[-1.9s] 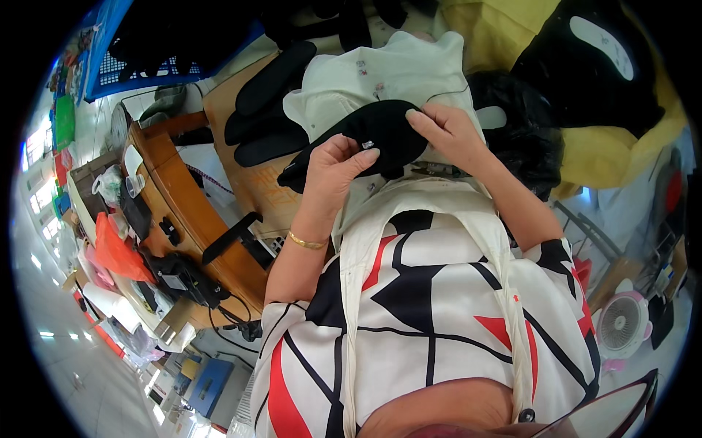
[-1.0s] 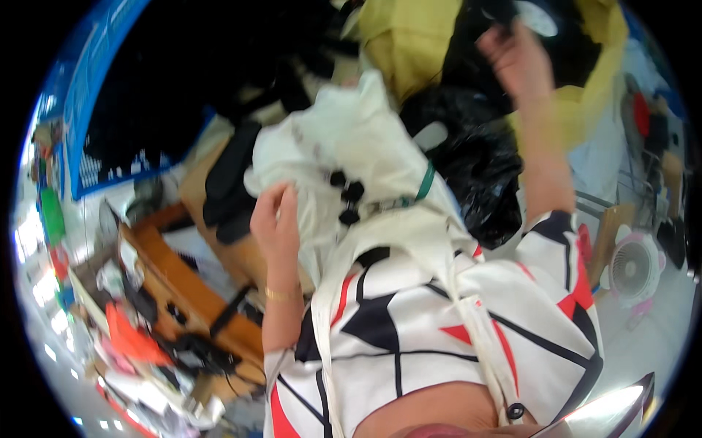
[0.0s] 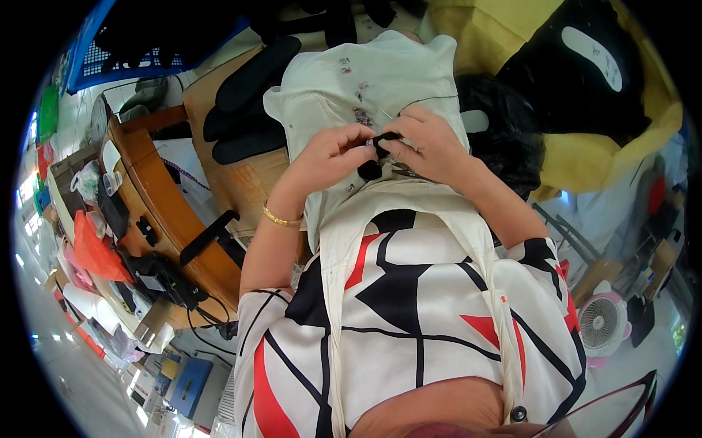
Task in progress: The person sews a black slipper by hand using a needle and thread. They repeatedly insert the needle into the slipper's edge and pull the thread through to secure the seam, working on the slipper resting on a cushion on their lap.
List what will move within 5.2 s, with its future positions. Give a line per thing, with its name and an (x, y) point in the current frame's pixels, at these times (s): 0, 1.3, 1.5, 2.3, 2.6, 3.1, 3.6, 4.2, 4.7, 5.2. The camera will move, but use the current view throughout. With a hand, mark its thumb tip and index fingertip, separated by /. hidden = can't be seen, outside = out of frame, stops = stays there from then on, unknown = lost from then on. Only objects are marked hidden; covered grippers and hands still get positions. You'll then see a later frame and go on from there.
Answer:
small black bow with rhinestone: (374, 142) (371, 173) (373, 180) (374, 188) (376, 193) (380, 196) (371, 179) (332, 140) (351, 126) (364, 121)
sewing needle with black thread: hidden (390, 162) (386, 173) (381, 182) (379, 184) (380, 180) (420, 139) (483, 76) (418, 88) (374, 101)
left hand: (373, 154)/(375, 148) (368, 179)/(370, 165) (372, 187)/(373, 172) (370, 195)/(371, 180) (371, 199)/(373, 188) (379, 204)/(379, 190) (376, 186)/(374, 175) (337, 146)/(335, 139) (343, 129)/(342, 121) (256, 84)/(243, 73)
right hand: (390, 146)/(389, 135) (405, 160)/(398, 160) (404, 174)/(394, 172) (401, 182)/(387, 182) (394, 186)/(384, 187) (388, 188)/(376, 166) (387, 179)/(384, 166) (528, 54)/(515, 60) (365, 130)/(368, 122) (378, 123)/(381, 117)

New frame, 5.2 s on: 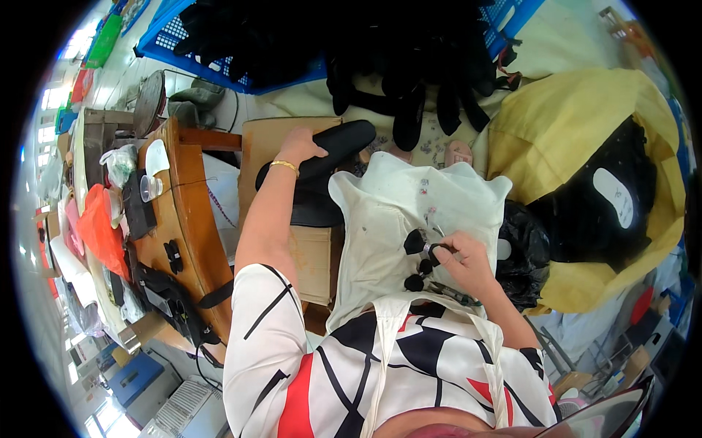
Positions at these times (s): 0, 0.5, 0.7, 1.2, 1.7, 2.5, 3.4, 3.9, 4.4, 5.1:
black slipper: (331, 148) (365, 149) (411, 205) (398, 274) (399, 274) (406, 253) (403, 253) (403, 250) (400, 252) (437, 255)
small black bow with rhinestone: (427, 247) (408, 257) (433, 261) (407, 223) (427, 232) (404, 266) (406, 266) (403, 263) (404, 265) (436, 273)
sewing needle with black thread: (440, 231) (433, 219) hidden hidden hidden (464, 265) (415, 253) (413, 253) (404, 245) (458, 259)
left hand: (322, 151)/(312, 133) (357, 134)/(367, 129) (400, 191)/(406, 195) (397, 263)/(396, 275) (412, 277)/(411, 263) (409, 250)/(403, 252) (407, 255)/(405, 262) (404, 252)/(401, 260) (410, 257)/(410, 260) (433, 283)/(435, 272)
right hand: (438, 252)/(440, 247) (416, 263)/(423, 253) (431, 261)/(447, 261) (417, 230)/(418, 222) (441, 236)/(431, 232) (473, 263)/(467, 258) (424, 262)/(422, 259) (424, 263)/(422, 257) (416, 253)/(419, 246) (471, 252)/(464, 254)

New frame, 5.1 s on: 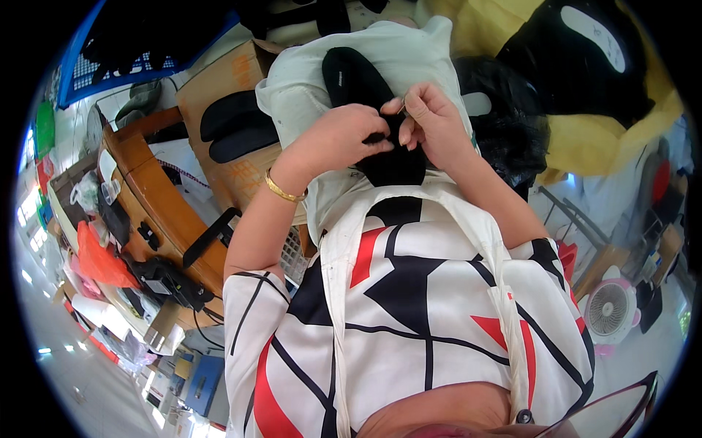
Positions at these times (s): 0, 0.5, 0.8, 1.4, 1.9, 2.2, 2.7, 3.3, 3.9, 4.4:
small black bow with rhinestone: (384, 134) (376, 152) (370, 148) (374, 144) (377, 145) (380, 145) (394, 152) (396, 154) (389, 157) (380, 155)
sewing needle with black thread: (400, 107) (488, 85) (533, 80) (432, 117) (403, 135) (388, 146) hidden hidden hidden hidden
left hand: (384, 146)/(382, 134) (393, 156)/(373, 148) (384, 157)/(367, 147) (369, 143)/(373, 139) (368, 144)/(374, 138) (372, 145)/(375, 138) (391, 158)/(389, 149) (393, 160)/(392, 152) (392, 164)/(388, 155) (379, 162)/(378, 151)
right hand: (411, 94)/(406, 100) (499, 75)/(500, 87) (537, 84)/(534, 92) (429, 134)/(421, 132) unknown

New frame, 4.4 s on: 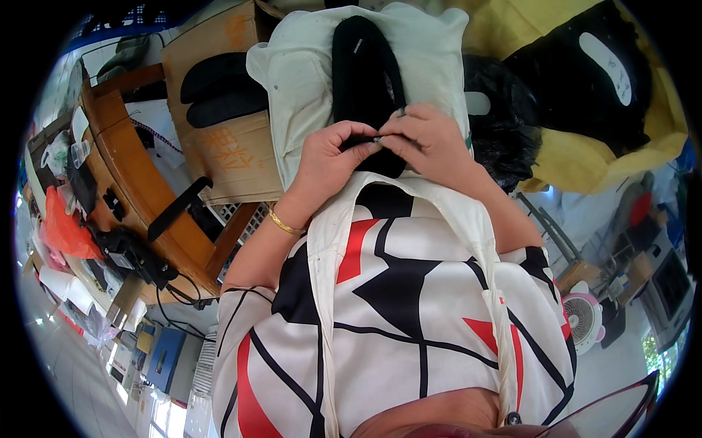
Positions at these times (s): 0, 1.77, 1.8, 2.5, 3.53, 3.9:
small black bow with rhinestone: (376, 139) (384, 156) (383, 157) (382, 158) (377, 148) (379, 149)
sewing needle with black thread: hidden (389, 136) (389, 137) (385, 140) (377, 78) hidden
left hand: (372, 147)/(373, 135) (376, 163)/(380, 152) (375, 163)/(380, 152) (375, 167)/(380, 153) (369, 163)/(370, 151) (373, 156)/(372, 148)
right hand: (388, 138)/(390, 133) (410, 137)/(402, 131) (407, 141)/(399, 135) (400, 140)/(394, 135) (378, 85)/(377, 100) (458, 45)/(446, 41)

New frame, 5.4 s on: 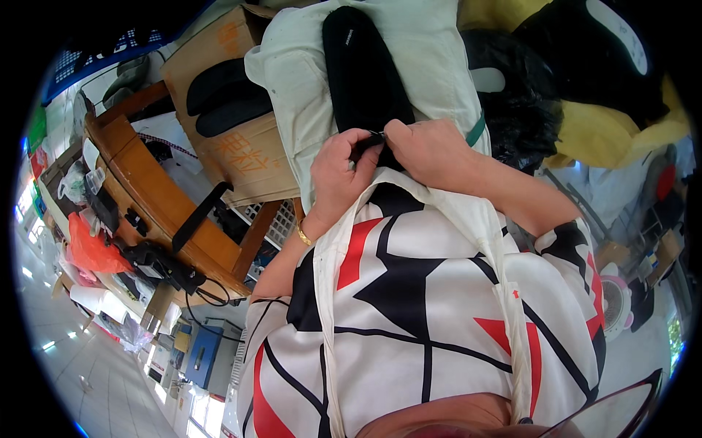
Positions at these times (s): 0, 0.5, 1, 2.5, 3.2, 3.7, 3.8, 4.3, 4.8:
black slipper: (369, 89) (365, 87) (359, 88) (367, 87) (307, 102) (298, 101) (296, 100) (300, 97) (305, 95)
small black bow with rhinestone: (377, 139) (380, 147) (383, 150) (388, 127) (277, 82) (277, 88) (280, 86) (288, 86) (286, 75)
sewing needle with black thread: (376, 132) (367, 129) (340, 99) hidden (433, 14) (360, 25) (346, 29) (287, 50) hidden
left hand: (375, 149)/(369, 138) (376, 158)/(378, 141) (377, 158)/(378, 143) (376, 150)/(367, 139) (264, 41)/(249, 31) (282, 99)/(272, 91) (283, 98)/(271, 88) (291, 99)/(282, 93) (284, 86)/(282, 82)
right hand: (397, 148)/(403, 141) (388, 135)/(389, 134) (349, 96)/(355, 93) outside outside/(489, 5) (308, 76)/(300, 51) (300, 85)/(287, 64) (301, 84)/(297, 73) (311, 92)/(334, 78)

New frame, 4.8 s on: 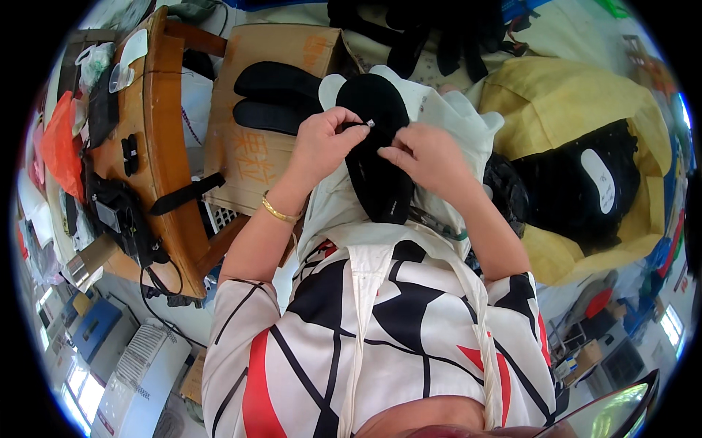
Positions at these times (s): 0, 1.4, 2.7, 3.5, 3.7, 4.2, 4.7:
black slipper: (376, 149) (384, 157) (377, 159) (378, 161) (379, 162) (378, 165) (384, 165)
sewing needle with black thread: hidden hidden (375, 131) (376, 128) (380, 129) (381, 130) (381, 115)
left hand: (364, 131)/(361, 126) (373, 138)/(369, 112) (368, 118)/(363, 123) (367, 117)/(365, 120) (368, 117)/(367, 120) (369, 116)/(369, 124) (376, 120)/(372, 127)
right hand: (387, 151)/(406, 150) (396, 185)/(400, 180) (385, 145)/(381, 146) (386, 143)/(391, 140) (389, 138)/(391, 138) (386, 141)/(392, 138) (397, 119)/(402, 118)

